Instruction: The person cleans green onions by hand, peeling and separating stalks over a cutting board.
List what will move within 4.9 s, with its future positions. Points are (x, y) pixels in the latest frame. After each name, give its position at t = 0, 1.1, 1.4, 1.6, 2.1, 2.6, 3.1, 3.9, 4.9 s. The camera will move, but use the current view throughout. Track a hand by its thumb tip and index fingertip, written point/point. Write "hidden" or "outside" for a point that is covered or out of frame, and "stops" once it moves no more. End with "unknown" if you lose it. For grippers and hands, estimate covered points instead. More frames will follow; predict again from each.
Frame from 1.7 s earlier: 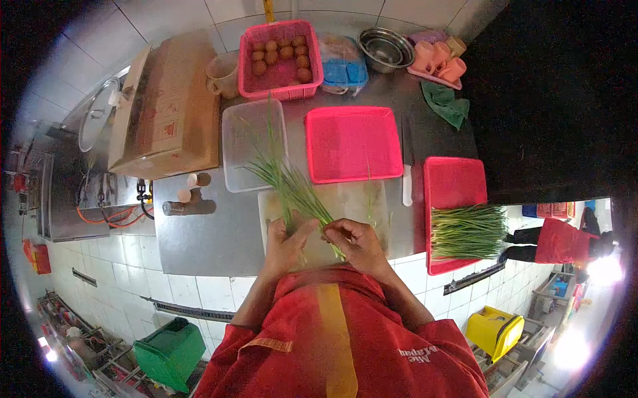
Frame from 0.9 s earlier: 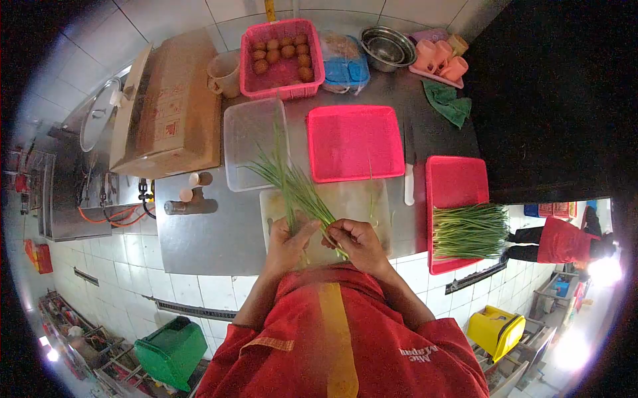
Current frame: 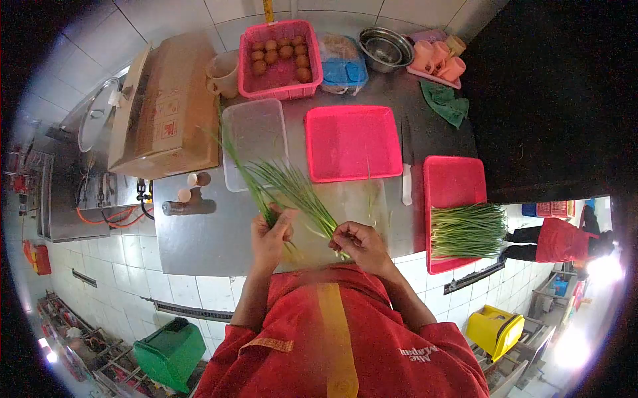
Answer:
bunch of green onions: (261, 202) (277, 201) (279, 200) (274, 202) (274, 204) (249, 194) (250, 198) (277, 202) (273, 209)
left hand: (291, 211)/(288, 219) (304, 214)/(301, 223) (287, 203)/(299, 208) (272, 198)/(295, 199) (268, 197)/(293, 198) (254, 198)/(269, 215) (257, 199)/(273, 214) (299, 211)/(301, 213) (268, 200)/(295, 201)
right hand: (336, 237)/(335, 240) (350, 220)/(349, 217) (318, 236)/(319, 232) (315, 241)/(316, 236) (312, 248)/(314, 246) (332, 229)/(334, 230) (333, 226)/(334, 223) (324, 236)/(326, 233) (310, 244)/(310, 242)

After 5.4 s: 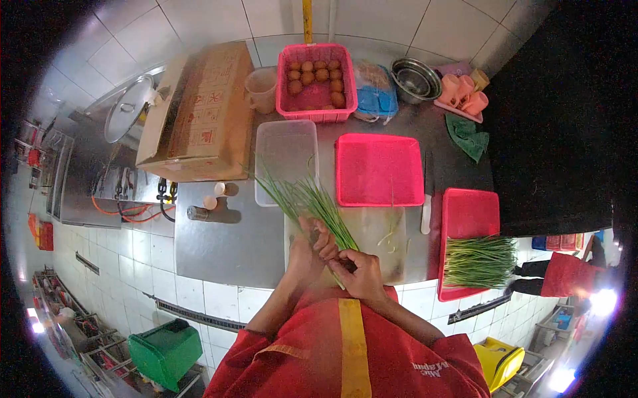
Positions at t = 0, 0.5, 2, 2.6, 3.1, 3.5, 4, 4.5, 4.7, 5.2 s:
bunch of green onions: (303, 225) (269, 215) (305, 219) (312, 224) (308, 224) (273, 217) (301, 215) (310, 212) (310, 214) (296, 216)
left hand: (297, 217)/(320, 228) (276, 213)/(286, 233) (330, 233)/(338, 241) (339, 245)/(340, 243) (337, 242)/(338, 243) (304, 220)/(311, 225) (332, 230)/(335, 234) (344, 237)/(339, 244) (345, 239)/(338, 247) (334, 232)/(328, 244)
right hand: (332, 263)/(336, 260) (358, 242)/(360, 241) (348, 261)/(348, 257) (351, 256)/(348, 259) (355, 249)/(351, 256) (372, 254)/(369, 256) (370, 251)/(369, 249) (359, 256)/(359, 253) (361, 255)/(359, 254) (367, 248)/(361, 249)

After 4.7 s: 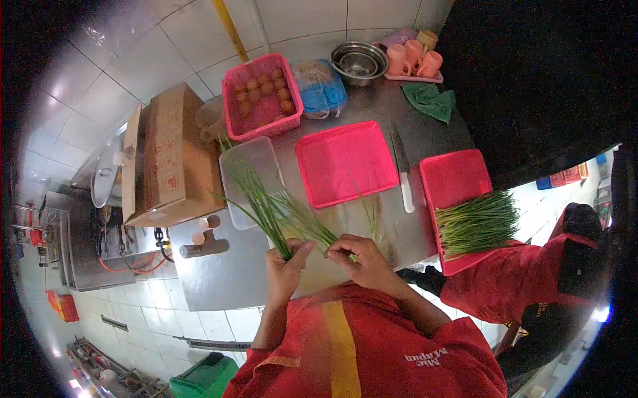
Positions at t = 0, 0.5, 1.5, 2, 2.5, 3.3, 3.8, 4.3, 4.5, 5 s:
bunch of green onions: (272, 229) (260, 235) (252, 240) (236, 237) (261, 226) (262, 233) (259, 233) (254, 232) (252, 232) (250, 238)
left hand: (312, 244)/(309, 253) (300, 240)/(298, 253) (290, 239)/(291, 247) (273, 238)/(273, 240) (295, 234)/(295, 241) (262, 230)/(290, 225) (255, 234)/(284, 225) (255, 237)/(281, 245) (254, 237)/(280, 248) (251, 240)/(276, 252)
right hand: (332, 255)/(332, 254) (341, 246)/(337, 248) (340, 261)/(341, 254) (371, 245)/(370, 239) (342, 245)/(343, 235) (316, 267)/(319, 272) (315, 268)/(320, 268) (312, 271)/(320, 272) (314, 273)/(322, 272) (310, 278)/(314, 262)

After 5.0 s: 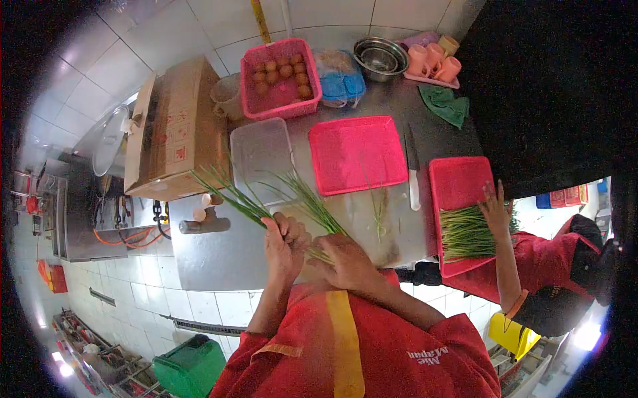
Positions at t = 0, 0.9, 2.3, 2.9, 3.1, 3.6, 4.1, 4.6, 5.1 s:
bunch of green onions: (259, 216) (258, 218) (250, 211) (253, 209) (256, 209) (282, 205) (289, 210) (284, 214) (258, 215)
left hand: (261, 217)/(284, 233) (268, 217)/(287, 239) (251, 217)/(272, 229) (255, 218)/(277, 226) (258, 217)/(279, 226) (281, 209)/(300, 221) (285, 210)/(308, 218) (292, 211)/(306, 220) (270, 211)/(282, 230)
right hand: (315, 264)/(321, 247) (314, 269)/(310, 256) (341, 234)/(343, 232) (350, 244)/(353, 243) (356, 242)/(359, 240) (352, 243)/(353, 238) (333, 256)/(335, 252) (332, 257)/(332, 252) (359, 230)/(359, 227)

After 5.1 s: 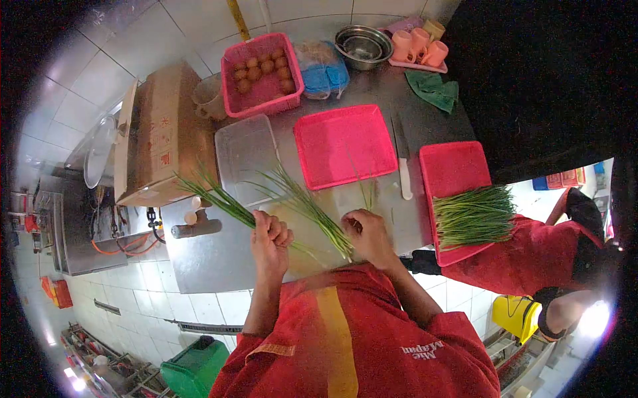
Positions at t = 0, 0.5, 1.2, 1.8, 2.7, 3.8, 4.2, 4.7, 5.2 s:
bunch of green onions: (242, 216) (244, 215) (267, 208) (267, 211) (246, 213) (276, 207) (282, 208) stops
left hand: (254, 211)/(268, 229) (253, 211)/(266, 229) (270, 209)/(289, 222) (265, 211)/(290, 220) (238, 214)/(265, 222) (299, 217)/(304, 218) (310, 224)/(313, 222) (312, 224)/(314, 225) (312, 225)/(310, 228)
right hand: (348, 224)/(348, 222) (340, 239)/(343, 237) (321, 243)/(318, 240) (315, 244)/(318, 240) (335, 236)/(339, 233) (334, 239)/(332, 243) (322, 240)/(319, 240) (322, 232)/(322, 232) (321, 232)/(320, 236)

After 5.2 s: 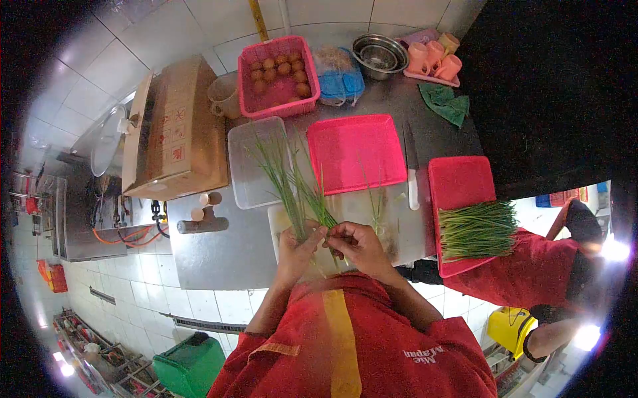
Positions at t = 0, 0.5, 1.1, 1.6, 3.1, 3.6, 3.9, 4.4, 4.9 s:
bunch of green onions: (295, 212) (289, 212) (280, 214) (259, 219) (246, 215) (241, 219) (204, 226) (246, 207) (261, 208)
left hand: (323, 229)/(321, 232) (321, 228)/(319, 229) (316, 226)/(310, 228) (293, 222)/(289, 224) (276, 214)/(273, 217) (267, 218)/(262, 216) (219, 213)/(217, 213) (271, 210)/(267, 216) (268, 204)/(285, 214)
right hand: (331, 237)/(329, 240) (332, 236)/(330, 239) (335, 233)/(331, 235) (347, 240)/(346, 236) (368, 231)/(373, 227) (346, 254)/(339, 248) (377, 241)/(376, 235) (338, 231)/(340, 222) (330, 240)/(328, 237)

